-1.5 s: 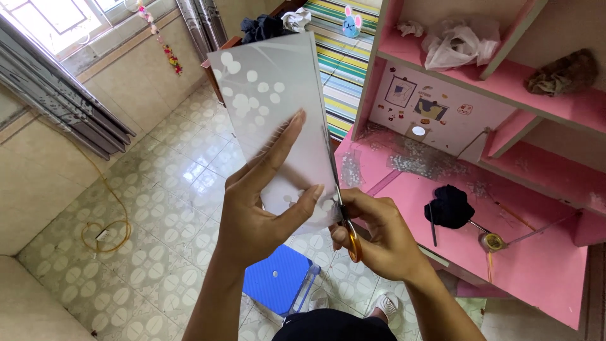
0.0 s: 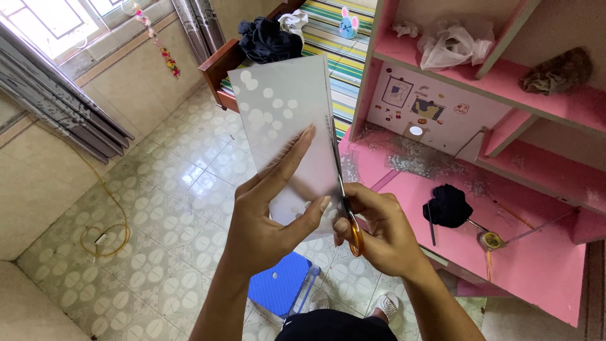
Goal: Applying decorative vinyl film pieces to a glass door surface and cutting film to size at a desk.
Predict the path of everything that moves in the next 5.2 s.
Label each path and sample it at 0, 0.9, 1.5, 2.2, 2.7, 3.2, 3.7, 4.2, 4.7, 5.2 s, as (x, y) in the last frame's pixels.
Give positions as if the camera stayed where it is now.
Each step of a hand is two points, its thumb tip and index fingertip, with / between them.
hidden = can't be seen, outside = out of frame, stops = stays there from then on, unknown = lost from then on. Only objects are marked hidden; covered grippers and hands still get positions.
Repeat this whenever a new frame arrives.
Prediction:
frosted vinyl film sheet with white dots: (292, 147) (289, 151) (287, 151) (291, 166) (299, 179) (306, 191) (310, 185) (309, 189) (308, 194) (306, 195)
left hand: (326, 199)/(308, 135) (325, 204)/(307, 139) (323, 204)/(305, 140) (294, 172)/(229, 77) (312, 151)/(310, 107) (320, 166)/(319, 123) (327, 168)/(316, 115) (327, 173)/(313, 116) (325, 177)/(312, 120) (324, 178)/(311, 121)
right hand: (334, 223)/(326, 204) (333, 227)/(326, 207) (332, 225)/(326, 207) (334, 232)/(330, 215) (337, 232)/(329, 213) (339, 220)/(327, 198) (341, 219)/(336, 205) (340, 221)/(337, 209) (338, 225)/(333, 211) (336, 226)/(333, 214)

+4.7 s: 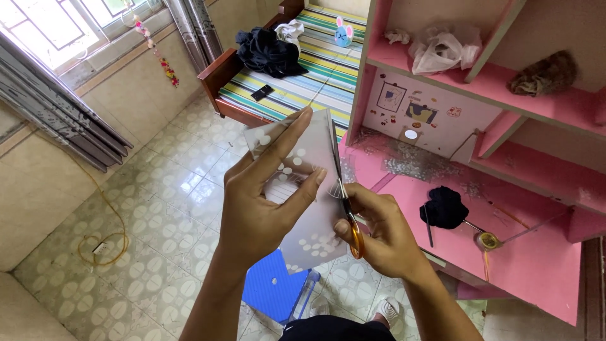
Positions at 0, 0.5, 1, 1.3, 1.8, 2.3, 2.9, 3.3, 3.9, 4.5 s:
frosted vinyl film sheet with white dots: (303, 189) (301, 190) (300, 187) (300, 187) (301, 189) (302, 193) (312, 201) (311, 201) (310, 199) (329, 164)
orange-handled scissors: (345, 199) (343, 197) (341, 193) (341, 192) (342, 193) (343, 195) (349, 185) (348, 185) (347, 182) (419, 189)
left hand: (319, 172)/(305, 118) (318, 174)/(304, 118) (317, 171)/(303, 116) (317, 170)/(302, 114) (317, 171)/(302, 116) (319, 174)/(305, 119) (328, 183)/(320, 128) (328, 182)/(320, 128) (327, 180)/(319, 127) (338, 157)/(328, 109)
right hand: (333, 220)/(328, 207) (331, 220)/(328, 210) (329, 217)/(328, 206) (328, 217)/(327, 205) (329, 217)/(327, 208) (330, 218)/(329, 207) (336, 207)/(334, 195) (336, 205)/(331, 193) (333, 204)/(330, 194) (411, 202)/(404, 195)

